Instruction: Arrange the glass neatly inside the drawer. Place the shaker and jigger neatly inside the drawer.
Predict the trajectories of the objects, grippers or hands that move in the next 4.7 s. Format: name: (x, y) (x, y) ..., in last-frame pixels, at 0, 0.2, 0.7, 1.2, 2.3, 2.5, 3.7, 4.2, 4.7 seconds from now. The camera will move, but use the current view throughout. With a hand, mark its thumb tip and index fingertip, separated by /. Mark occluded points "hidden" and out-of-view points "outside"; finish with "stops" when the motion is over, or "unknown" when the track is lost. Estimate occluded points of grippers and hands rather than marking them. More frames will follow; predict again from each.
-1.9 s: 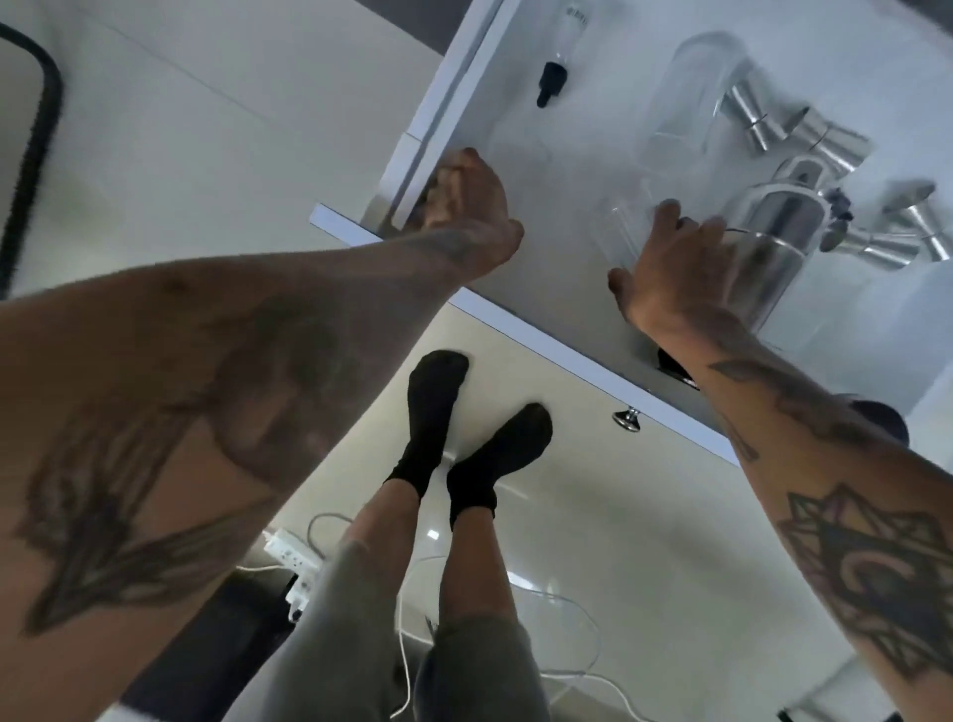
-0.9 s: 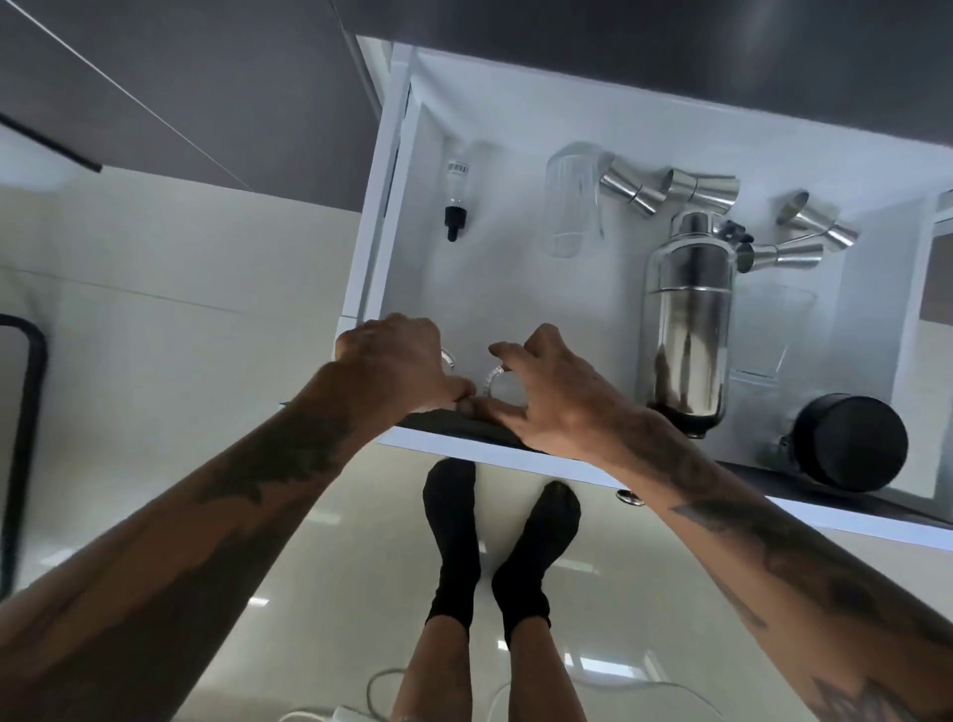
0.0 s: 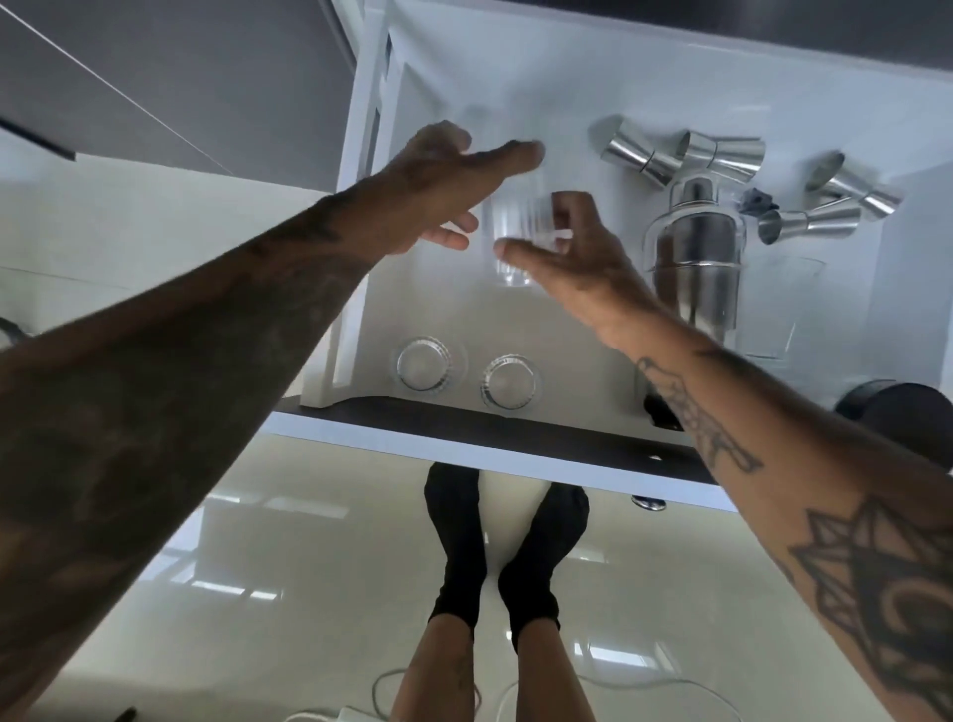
clear ribbed glass: (427, 363) (427, 363) (427, 363) (427, 363) (424, 369) (415, 368) (479, 373) stops
clear ribbed glass: (521, 226) (466, 238) (428, 284) (429, 287) (424, 288) (423, 288) (436, 285) stops
clear ribbed glass: (779, 305) (779, 305) (779, 305) (848, 257) (515, 297) (508, 297) (580, 303) stops
steel cocktail shaker: (695, 283) (695, 283) (695, 283) (695, 283) (695, 283) (695, 283) (699, 395) (713, 399) (691, 400)
jar with black lid: (893, 417) (893, 417) (893, 417) (893, 417) (893, 417) (893, 417) (893, 417) (904, 417) (916, 311)
left hand: (544, 145)/(482, 159) (498, 236)/(462, 218) (456, 322)/(435, 258) (456, 312)/(440, 246) (452, 410)/(461, 261) (433, 405)/(459, 260) (652, 409)/(671, 348) (678, 376)/(665, 354) (672, 363)/(659, 361)
right hand: (496, 240)/(535, 214) (460, 297)/(497, 246) (766, 294)/(819, 282) (787, 291)/(888, 251) (525, 424)/(517, 270) (504, 423)/(509, 273) (737, 431)/(698, 364) (851, 412)/(876, 369) (836, 326)/(880, 275)

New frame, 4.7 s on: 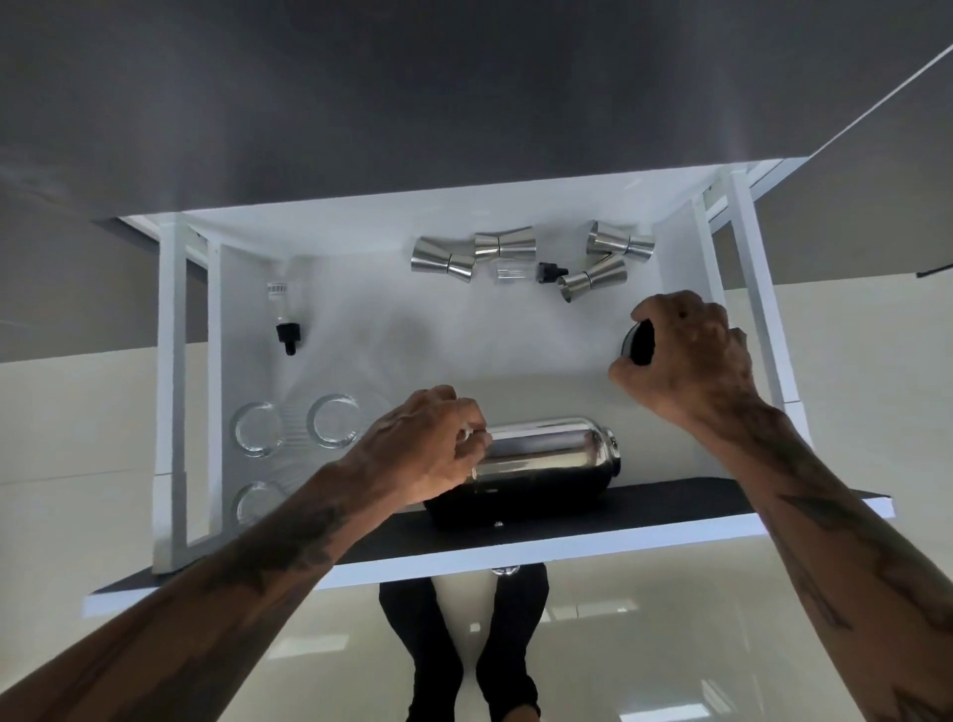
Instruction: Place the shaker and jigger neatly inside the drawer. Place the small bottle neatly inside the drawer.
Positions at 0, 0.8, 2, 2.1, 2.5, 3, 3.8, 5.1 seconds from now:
steel jigger: (442, 260) (458, 352) (450, 412) stops
steel jigger: (505, 244) (505, 244) (505, 244) (509, 245) (488, 257) (528, 381) hidden (527, 406)
steel jigger: (593, 278) (558, 299) (489, 411) stops
steel jigger: (619, 243) (619, 243) (619, 243) (613, 240) (605, 254) (564, 384) (568, 401) (568, 401)
small dropper bottle with black cap: (533, 272) (533, 272) (533, 272) (533, 272) (533, 272) (533, 272) (533, 272) (522, 297)
jar with black lid: (646, 345) (682, 368) (682, 368) (682, 368) (682, 368) (682, 368) (673, 378) (679, 448)
left hand: (489, 434)/(486, 432) (445, 368)/(448, 360) (475, 277)/(469, 247) (491, 259)/(494, 215) (469, 284)/(468, 262) (538, 380)/(532, 367) (584, 367)/(571, 347) (267, 336)/(285, 287)
right hand: (614, 365)/(638, 315) (559, 312)/(564, 275) (599, 266)/(615, 231) (629, 256)/(635, 212) (629, 272)/(635, 250) (555, 382)/(549, 364) (639, 418)/(643, 348) (530, 320)/(525, 293)

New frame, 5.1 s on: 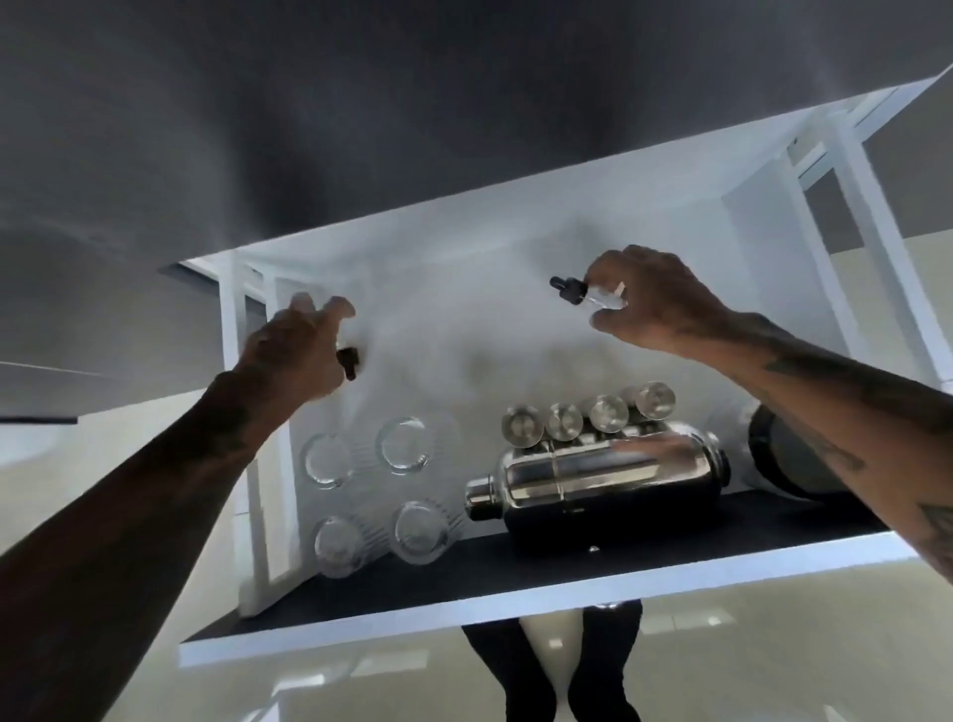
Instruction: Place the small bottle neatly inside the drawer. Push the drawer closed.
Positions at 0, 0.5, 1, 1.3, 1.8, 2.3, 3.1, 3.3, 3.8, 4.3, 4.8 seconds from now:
small dropper bottle with black cap: (343, 351) (343, 351) (361, 324) (405, 311) (548, 383) (565, 415) stops
small dropper bottle with black cap: (587, 293) (610, 341) (613, 341) (600, 354) (582, 379) (604, 408) stops
white drawer with dark front: (558, 387) (558, 387) (558, 387) (558, 387) (558, 387) (558, 387) (558, 387) (558, 387) (549, 400) (523, 344) (517, 232)
left hand: (327, 364)/(340, 312) (327, 358)/(343, 343) (348, 316)/(348, 304) (419, 303)/(425, 285) (561, 391)/(557, 363) (569, 407)/(541, 355) (598, 554)/(581, 502) (590, 572)/(580, 514) (599, 593)/(543, 514) (566, 488)/(524, 415) (514, 331)/(489, 304)
right hand: (598, 317)/(589, 288) (609, 367)/(591, 335) (615, 364)/(597, 333) (608, 380)/(581, 351) (599, 386)/(559, 368) (632, 370)/(571, 344) (614, 487)/(602, 444) (606, 494)/(595, 434) (636, 563)/(626, 485) (600, 442)/(596, 366) (551, 294)/(557, 253)

